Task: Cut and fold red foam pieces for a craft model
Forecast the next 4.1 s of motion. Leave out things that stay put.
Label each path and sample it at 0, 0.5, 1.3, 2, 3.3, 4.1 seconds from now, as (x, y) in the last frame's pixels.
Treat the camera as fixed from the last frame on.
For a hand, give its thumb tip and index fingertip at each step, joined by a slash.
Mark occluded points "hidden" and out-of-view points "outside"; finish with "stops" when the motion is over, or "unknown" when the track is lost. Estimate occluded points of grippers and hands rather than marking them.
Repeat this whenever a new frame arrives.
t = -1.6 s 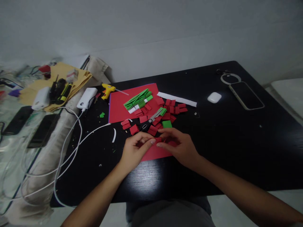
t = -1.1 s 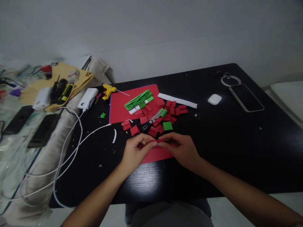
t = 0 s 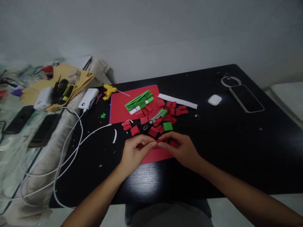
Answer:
folded red foam strip: (158, 143) (158, 143) (158, 144) (158, 144) (157, 144) (159, 134)
right hand: (158, 144)/(158, 141) (159, 143)/(159, 141) (159, 143)/(160, 143) (161, 141)/(160, 143) (161, 142)/(161, 144) (163, 131)/(162, 131)

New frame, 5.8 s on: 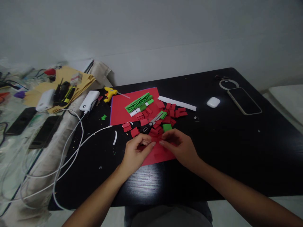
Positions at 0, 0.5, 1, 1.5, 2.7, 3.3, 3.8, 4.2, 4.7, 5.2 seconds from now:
folded red foam strip: (158, 143) (157, 136) (157, 144) (158, 146) stops
left hand: (154, 143)/(152, 143) (155, 148)/(161, 144) (153, 145)/(155, 143) (150, 145)/(156, 145) (155, 145)/(156, 142) (155, 145)/(158, 144) stops
right hand: (160, 141)/(163, 138) (158, 145)/(160, 139) (159, 146)/(159, 140) (163, 142)/(158, 139) (159, 144)/(158, 142) (160, 144)/(158, 143) (159, 144)/(159, 144) (159, 144)/(159, 143) (161, 143)/(160, 142) (161, 144)/(159, 145)

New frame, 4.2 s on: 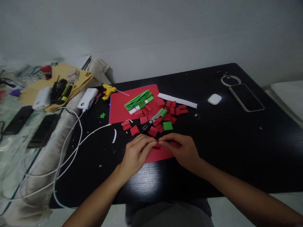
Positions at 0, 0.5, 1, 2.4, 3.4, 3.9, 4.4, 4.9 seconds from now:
left hand: (154, 144)/(159, 143) (153, 143)/(157, 143) (155, 144)/(157, 144) (155, 144)/(155, 145) (151, 142)/(155, 142) (152, 142)/(154, 142) (154, 142)/(156, 144) (153, 136)/(156, 136)
right hand: (159, 142)/(159, 142) (161, 141)/(160, 140) (161, 142)/(159, 143) (160, 143)/(160, 145) (161, 142)/(160, 143) (161, 141)/(161, 143) (160, 139)/(156, 138) (161, 143)/(160, 133)

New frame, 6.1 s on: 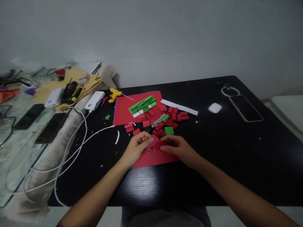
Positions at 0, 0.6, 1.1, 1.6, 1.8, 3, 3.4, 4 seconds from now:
folded red foam strip: (157, 144) (158, 142) (158, 140) (159, 138) (160, 137) (178, 120) stops
black-handled scissors: (153, 125) (153, 125) (153, 125) (153, 125) (153, 125) (158, 126) (159, 133) (159, 133)
left hand: (155, 138)/(152, 142) (154, 137)/(154, 142) (151, 136)/(153, 138) (143, 134)/(148, 129) (142, 133)/(147, 127) (150, 142)/(150, 138) (155, 148)/(152, 149) (151, 146)/(145, 148)
right hand: (159, 148)/(159, 144) (160, 148)/(158, 143) (161, 145)/(160, 139) (165, 141)/(163, 136) (165, 140)/(165, 136) (180, 121)/(183, 118) stops

